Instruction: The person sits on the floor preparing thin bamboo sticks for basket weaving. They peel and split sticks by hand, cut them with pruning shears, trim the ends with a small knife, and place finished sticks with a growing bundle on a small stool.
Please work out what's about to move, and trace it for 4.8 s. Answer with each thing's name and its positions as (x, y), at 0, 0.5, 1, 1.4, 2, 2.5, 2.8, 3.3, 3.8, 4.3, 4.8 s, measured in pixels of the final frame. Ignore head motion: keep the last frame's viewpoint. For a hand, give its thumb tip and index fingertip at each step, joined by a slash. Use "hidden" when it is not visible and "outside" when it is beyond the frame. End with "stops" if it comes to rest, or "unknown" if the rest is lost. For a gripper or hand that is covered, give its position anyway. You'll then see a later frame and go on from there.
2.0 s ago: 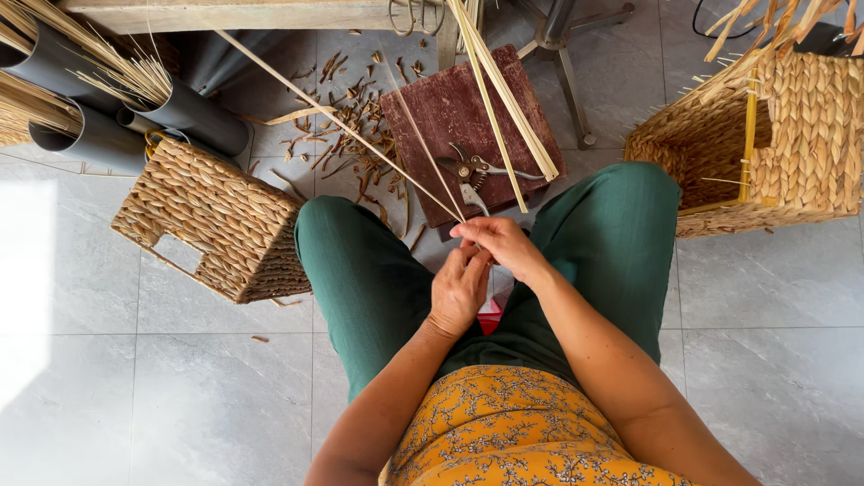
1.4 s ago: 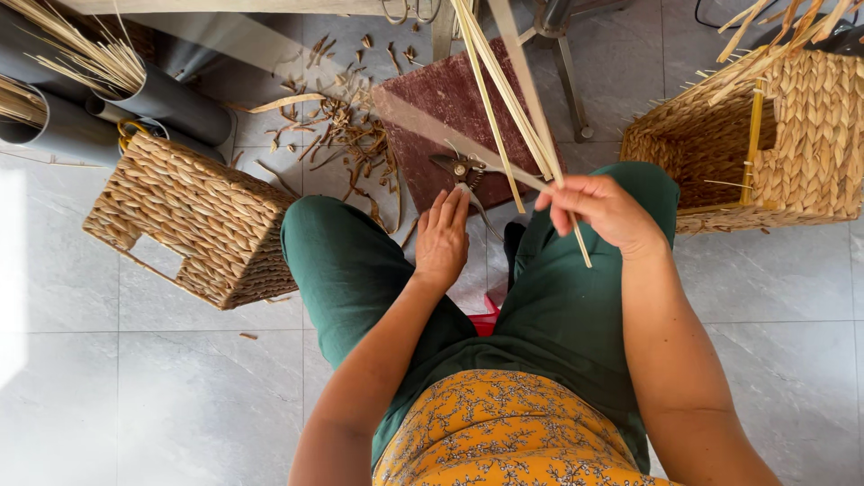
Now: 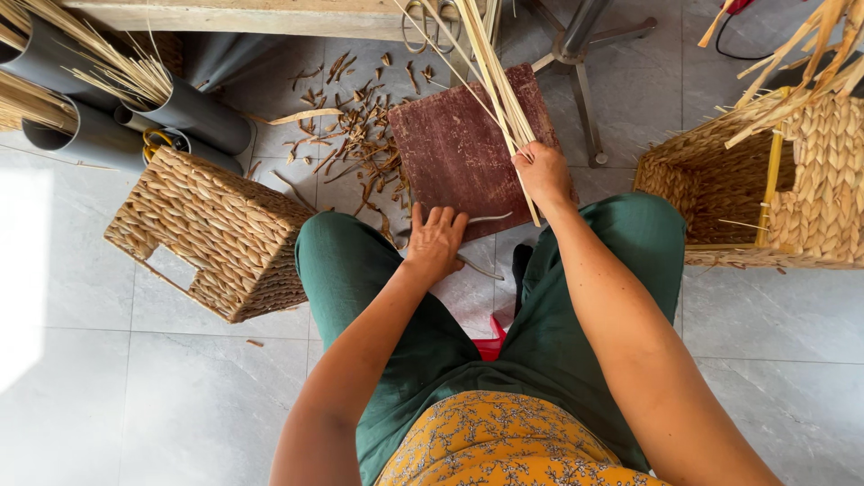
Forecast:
pruning shears with silver handles: (452, 238) (424, 233) (433, 231) (437, 228) (479, 213) (479, 210) (448, 241) (430, 245) (446, 249) (450, 248) (447, 239)
bundle of thin bamboo sticks: (499, 92) (502, 97) (505, 120) (509, 150) stops
left hand: (459, 265)/(465, 215) (455, 254)/(415, 213) (456, 250)/(430, 214) (448, 237)/(444, 217) (392, 214)/(406, 211) (464, 246)/(480, 239) (430, 229)/(476, 238) (435, 261)/(460, 239) (448, 274)/(469, 273) (472, 251)/(483, 264) (407, 259)/(402, 236)
right hand: (511, 153)/(519, 152) (508, 150)/(507, 150) (504, 165)/(509, 142) (462, 228)/(456, 198) (507, 195)/(502, 178) (531, 199)/(532, 169) (459, 281)/(445, 271) (481, 262)/(464, 259) (465, 240)/(455, 230) (471, 231)/(465, 219) (467, 257)/(461, 227)

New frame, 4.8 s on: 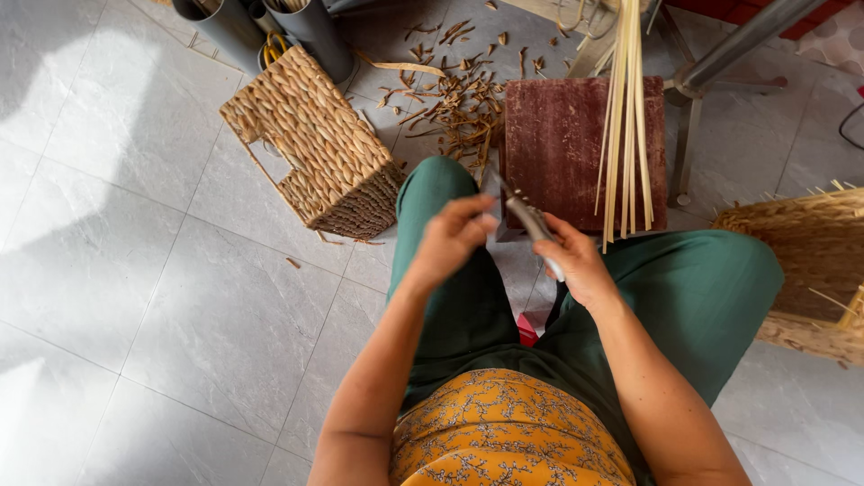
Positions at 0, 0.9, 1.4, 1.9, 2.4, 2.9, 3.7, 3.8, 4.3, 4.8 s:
pruning shears with silver handles: (529, 219) (556, 211) (536, 197) (510, 201) (396, 170) (324, 110) (270, 58) (260, 65) (241, 59) (297, 65)
finished woven basket: (311, 146) (308, 169) (206, 182) (196, 169) stops
left hand: (490, 222)/(489, 201) (278, 209)/(285, 201) (176, 231)/(180, 213) (157, 210)/(134, 220) (405, 185)/(408, 170) (333, 115)/(338, 113) (259, 52)/(273, 57) (252, 55)/(263, 64) (232, 45)/(227, 53) (303, 77)/(288, 55)
right hand: (540, 243)/(539, 214) (565, 221)/(553, 216) (546, 208)/(536, 199) (521, 210)/(509, 199) (415, 222)/(422, 163) (492, 176)/(502, 143) (504, 179)/(502, 161) stops

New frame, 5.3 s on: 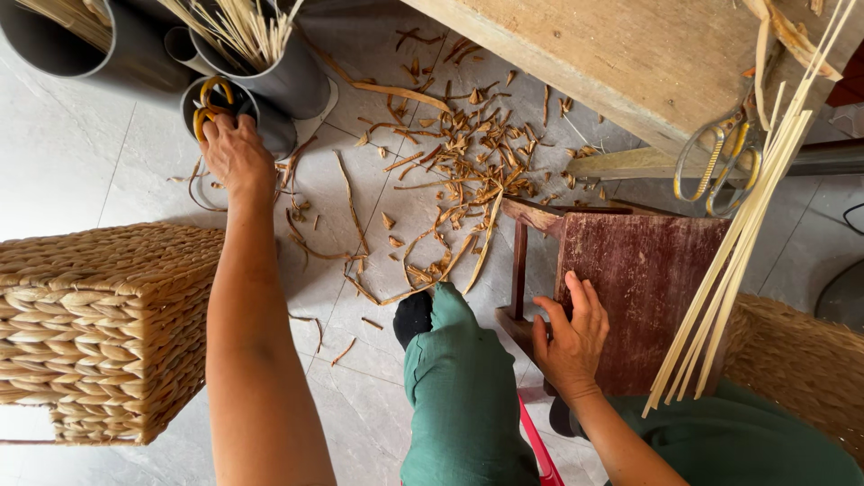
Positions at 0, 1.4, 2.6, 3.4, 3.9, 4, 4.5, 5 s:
yellow-handled scissors: (213, 108) hidden (562, 317) (557, 327) (551, 323) (550, 321) (550, 299) (544, 294)
small black-handled knife: hidden hidden hidden hidden hidden hidden (335, 282) (512, 314)
left hand: (249, 133)/(248, 124) (281, 140)/(277, 135) (542, 310)/(556, 284) (279, 126)/(252, 136) (273, 125)/(255, 123) (262, 117)/(250, 113) (297, 209)/(321, 211) (547, 338)/(540, 309)
right hand: (538, 318)/(539, 301) (539, 317)/(538, 301) (527, 327)/(540, 320) (526, 331)/(535, 327) (526, 330)/(535, 323) (526, 328)/(536, 324) (524, 323)/(532, 308) (515, 335)/(509, 306)

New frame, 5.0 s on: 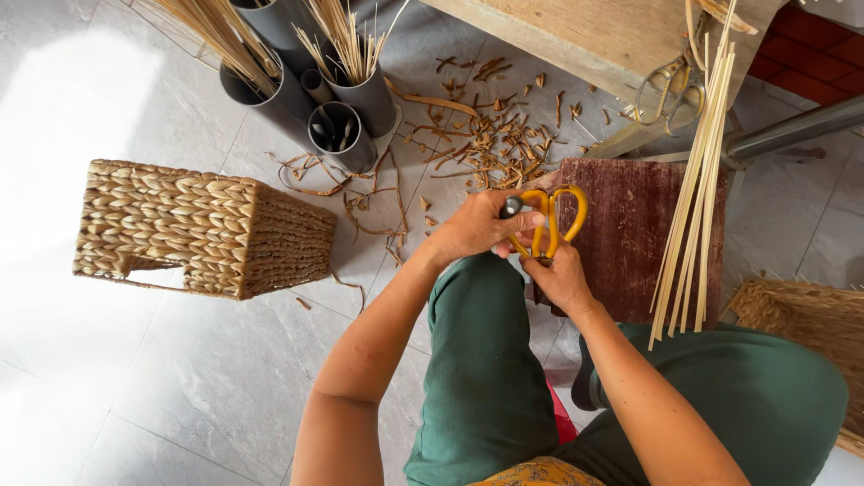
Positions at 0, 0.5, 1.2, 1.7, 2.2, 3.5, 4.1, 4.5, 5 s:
yellow-handled scissors: (547, 223) (308, 104) (335, 127) stops
small black-handled knife: (512, 208) (279, 137) (366, 168) (597, 377) (731, 365) (670, 278) (666, 276) (661, 279) (645, 279)
bundle of thin bamboo sticks: (694, 189) (694, 189) (694, 189) (694, 189) (694, 189) (665, 211) (679, 222) (684, 237) (682, 242)
long thin bamboo stick: hidden hidden hidden hidden hidden hidden (664, 151) (658, 169) (653, 196)
left hand: (537, 218)/(536, 210) (293, 106)/(303, 107) (391, 141)/(385, 127) (618, 431)/(650, 425) (596, 392)/(609, 375) (636, 259)/(627, 247) (634, 257)/(632, 261) stops
right hand: (524, 258)/(519, 237) (592, 301)/(586, 287) (572, 311)/(565, 301) (599, 362)/(570, 350) (718, 348)/(716, 332) (646, 259)/(643, 261) (641, 262)/(639, 263) (643, 268)/(636, 266) (631, 281)/(653, 269)

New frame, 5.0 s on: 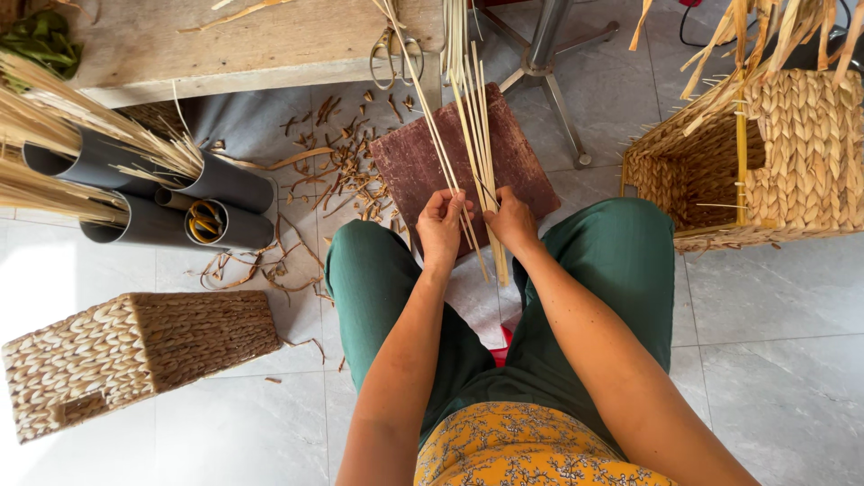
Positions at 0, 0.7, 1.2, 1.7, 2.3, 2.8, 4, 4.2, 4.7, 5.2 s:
unfinished woven basket with yellow rim: (745, 162) (745, 162) (745, 162) (745, 162) (745, 162) (745, 162) (745, 162) (745, 162) (766, 157) (754, 35)
small black-handled knife: (491, 200) (502, 241) (511, 277) (516, 274) (522, 281) (495, 294) (515, 278) (478, 263) (533, 275) (616, 285)
long thin bamboo stick: (435, 135) (360, 156) (489, 235) (492, 195) (500, 216) (425, 187) (442, 206) (371, 137) (387, 98) (549, 37)
thin bamboo stick: (440, 146) (373, 183) (374, 167) (458, 210) (456, 187) (472, 191) stops
left hand: (460, 190)/(464, 190) (434, 263)/(441, 258) (446, 270)/(449, 261) (458, 264)/(452, 251) (445, 243)/(437, 226) (454, 267)/(458, 250) (477, 298)/(495, 301) (453, 289)/(471, 285) (503, 287)/(512, 285) (575, 273)/(582, 281)
right hand: (480, 208)/(493, 189) (458, 283)/(459, 276) (495, 291)/(485, 282) (497, 282)/(486, 278) (501, 282)/(488, 279) (476, 303)/(467, 298) (667, 256)/(667, 222) (747, 229)/(710, 219) (785, 160)/(772, 146) (791, 31)/(754, 21)

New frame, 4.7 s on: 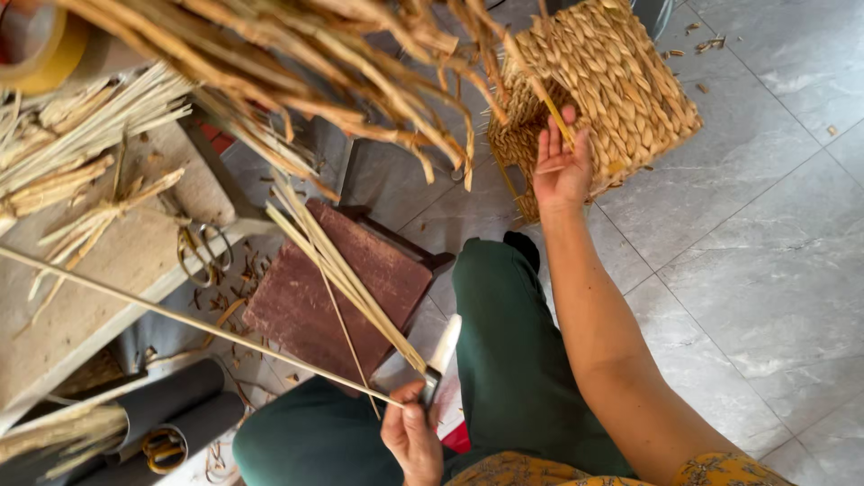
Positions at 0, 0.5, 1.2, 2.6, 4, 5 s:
unfinished woven basket with yellow rim: (591, 101) (499, 23) (443, 44) stops
small black-handled knife: (436, 367) (519, 320) (539, 273) (661, 61) (594, 74) (756, 238)
long thin bamboo stick: (196, 324) (322, 145) (513, 118) (536, 224) (556, 205) (510, 275)
left hand: (411, 403)/(425, 387) (473, 339)/(489, 334) (493, 286)/(501, 284) (470, 281)/(476, 267) (480, 271)/(486, 261) (426, 356)/(433, 341)
right hand: (594, 120)/(579, 107) (514, 24)/(483, 25) (481, 144)/(464, 142) (644, 47)/(652, 35) (586, 73)/(593, 54) (768, 223)/(752, 202)

